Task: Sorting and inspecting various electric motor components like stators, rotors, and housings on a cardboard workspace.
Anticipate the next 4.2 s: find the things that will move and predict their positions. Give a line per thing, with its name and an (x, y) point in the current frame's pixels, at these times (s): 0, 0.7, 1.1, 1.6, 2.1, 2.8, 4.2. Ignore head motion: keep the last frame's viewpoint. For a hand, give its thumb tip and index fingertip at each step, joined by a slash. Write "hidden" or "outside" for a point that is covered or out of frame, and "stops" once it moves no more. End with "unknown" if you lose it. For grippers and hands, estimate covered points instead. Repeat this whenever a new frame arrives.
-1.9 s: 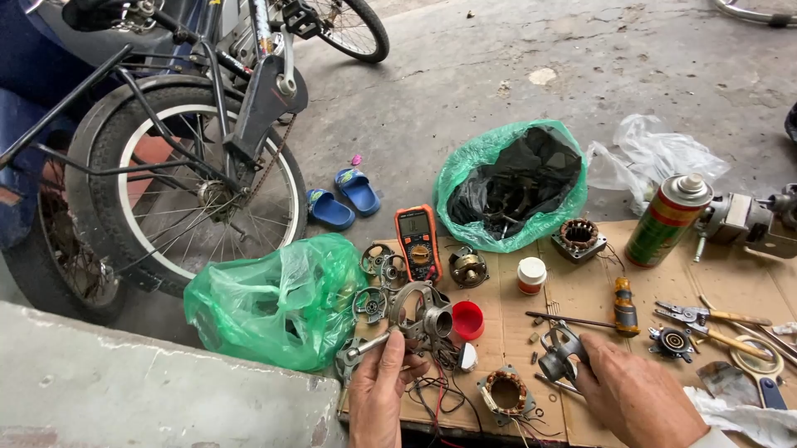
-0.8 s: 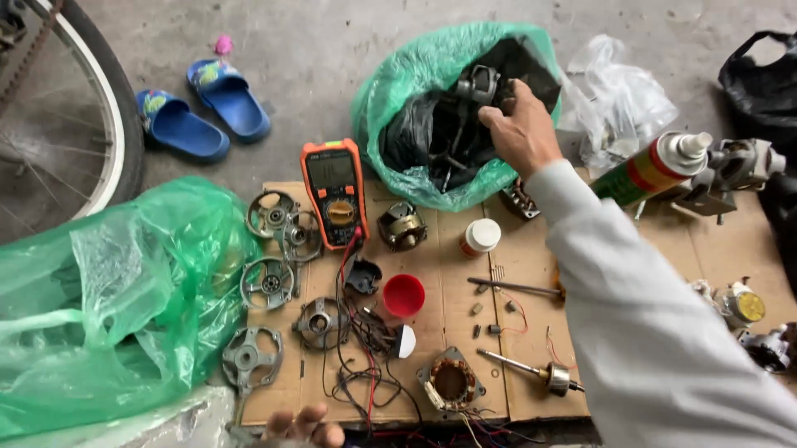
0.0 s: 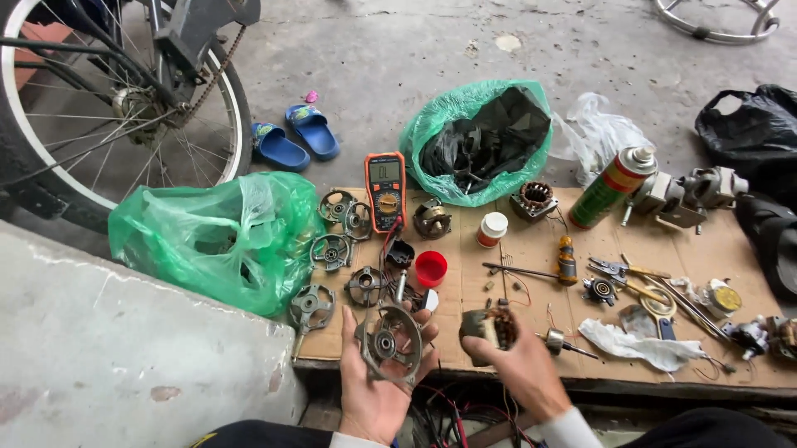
gray motor end housing with long pivot pin: (390, 342) (412, 357) (412, 362) (418, 368) (420, 362) (420, 368) (417, 362)
copper-wound stator with colored leads: (488, 332) (459, 355) (451, 357) (454, 363) (466, 360) (475, 361) (448, 357)
left hand: (346, 310)/(409, 308) (390, 321)/(436, 318) (398, 327)/(439, 325) (403, 334)/(440, 321) (420, 343)/(434, 319) (422, 352)/(429, 317) (404, 333)/(424, 333)
right hand: (464, 343)/(485, 318) (432, 388)/(464, 304) (428, 393)/(461, 308) (438, 402)/(467, 317) (454, 405)/(477, 319) (461, 408)/(483, 320) (434, 392)/(455, 320)

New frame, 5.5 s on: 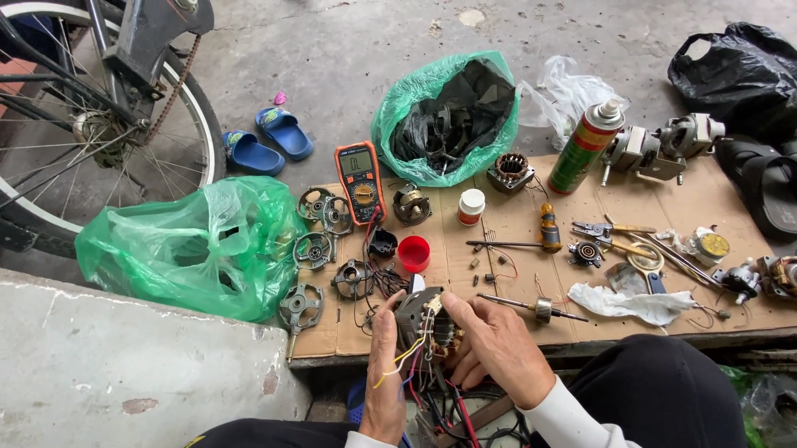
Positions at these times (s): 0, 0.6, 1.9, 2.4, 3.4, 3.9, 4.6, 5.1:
gray motor end housing with long pivot pin: (406, 320) (399, 341) (412, 340) (431, 334) (430, 332) (437, 323) (453, 313) (422, 329)
copper-wound stator with colored leads: (433, 324) (418, 328) (412, 336) (440, 317) (451, 309) (457, 300) (473, 293) (440, 315)
left hand: (381, 312)/(404, 289) (379, 333)/(372, 308) (365, 316)/(394, 300) (391, 326)/(421, 309) (409, 350)/(425, 303) (406, 353)/(416, 303) (405, 354)/(412, 303) (405, 330)/(417, 302)
right hand: (441, 293)/(445, 331) (434, 313)/(437, 329) (415, 375)/(422, 293) (439, 356)/(450, 284) (454, 341)/(467, 284) (471, 323)/(460, 284) (493, 314)/(479, 312) (442, 353)/(454, 292)

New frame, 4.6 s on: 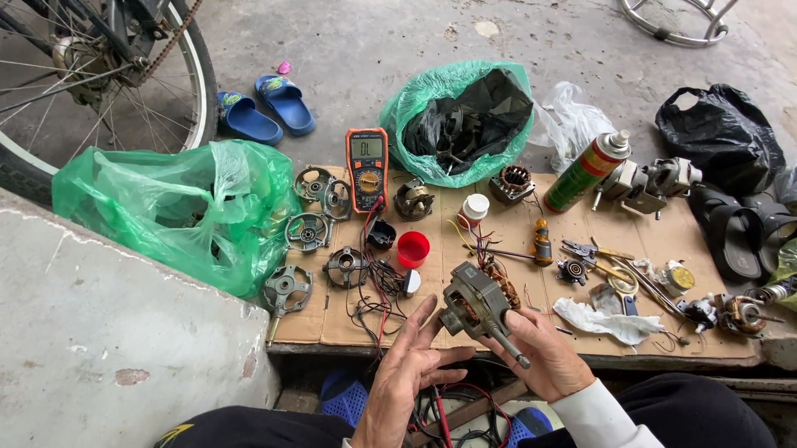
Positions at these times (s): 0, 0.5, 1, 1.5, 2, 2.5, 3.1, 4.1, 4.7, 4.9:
gray motor end housing with long pivot pin: (464, 311) (442, 323) (434, 333) (409, 331) (417, 322) (423, 321) (429, 333) stops
copper-wound stator with colored leads: (487, 294) (462, 311) (437, 326) (410, 324) (418, 316) (424, 314) (439, 322) (447, 326) stops
cylindrical rotor with long steel shaft: (533, 316) (533, 316) (533, 316) (533, 316) (530, 316) (586, 343) (497, 344) (480, 329) (465, 323) (468, 328)
left hand: (430, 346)/(434, 296) (438, 322)/(437, 295) (417, 334)/(432, 321) (398, 334)/(411, 322) (406, 326)/(411, 312) (411, 328)/(417, 306) (435, 340)/(415, 311) (456, 342)/(416, 313) (438, 335)/(415, 312) (441, 335)/(420, 310)
right hand: (508, 316)/(489, 313) (461, 349)/(469, 291) (438, 360)/(462, 292) (512, 334)/(517, 292) (531, 334)/(534, 305) (575, 366)/(585, 320) (485, 374)/(509, 340) (474, 356)/(496, 328) (453, 345)/(497, 327) (458, 354)/(488, 328)

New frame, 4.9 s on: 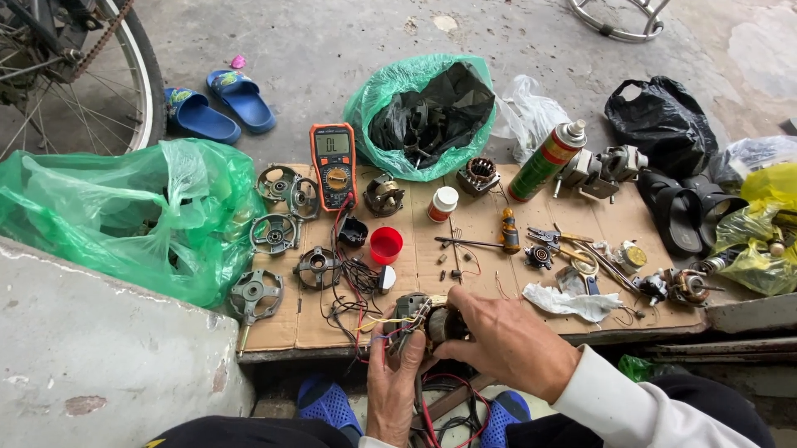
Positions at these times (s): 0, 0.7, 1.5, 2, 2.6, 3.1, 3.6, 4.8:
gray motor end housing with long pivot pin: (401, 333) (406, 335) (424, 352) (415, 349) (409, 343) (405, 338) (409, 342) (413, 338)
copper-wound stator with colored leads: (421, 325) (429, 326) (426, 332) (418, 333) (422, 331) (423, 330) (426, 331) (440, 342)
cylindrical rotor with long steel shaft: (443, 324) (443, 328) (426, 333) (418, 334) (426, 333) (429, 332) (431, 331) (424, 338)
left hand: (417, 334)/(394, 309) (421, 334)/(407, 310) (391, 331)/(425, 325) (394, 335)/(409, 330) (407, 337)/(407, 323) (415, 341)/(383, 326) (412, 339)/(403, 321) (452, 369)/(382, 316)
right hand: (435, 351)/(463, 322) (452, 330)/(469, 343) (463, 346)/(463, 298) (453, 350)/(457, 309) (445, 352)/(459, 306) (451, 350)/(458, 309) (449, 355)/(456, 306) (452, 336)/(437, 320)

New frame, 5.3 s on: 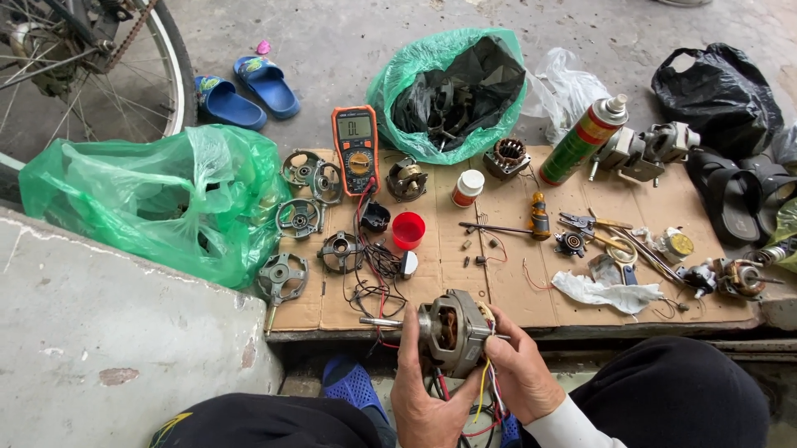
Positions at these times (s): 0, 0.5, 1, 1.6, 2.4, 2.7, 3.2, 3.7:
left hand: (486, 363)/(406, 313) (479, 359)/(418, 301) (452, 362)/(424, 302) (434, 331)/(429, 295) (422, 331)/(430, 304) (421, 325)/(424, 314) stops
right hand: (487, 340)/(469, 304) (486, 328)/(452, 315) (495, 325)/(460, 305) (485, 331)/(455, 306) (483, 340)/(466, 305) (481, 334)/(466, 311) (486, 326)/(472, 313) (489, 322)/(475, 313)

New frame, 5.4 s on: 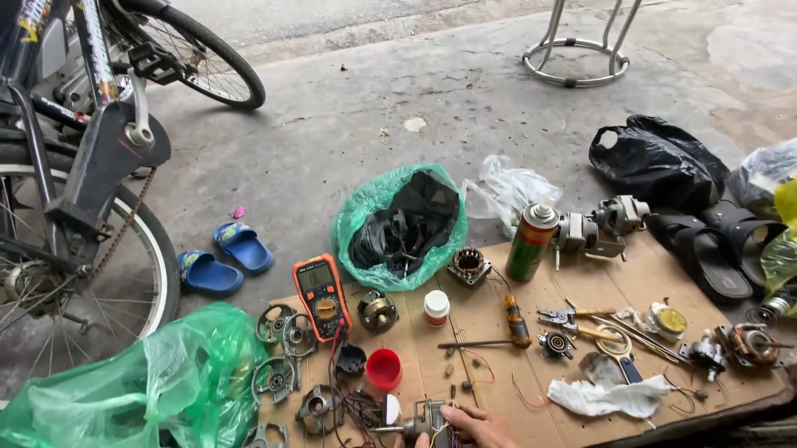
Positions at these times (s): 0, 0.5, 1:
copper-wound stator with colored leads: (440, 424) (447, 420) (454, 416)
cylindrical rotor with long steel shaft: (428, 427) (435, 424) (443, 420)
right hand: (442, 406)/(445, 408) (452, 401)/(458, 407) (494, 360)/(499, 351)

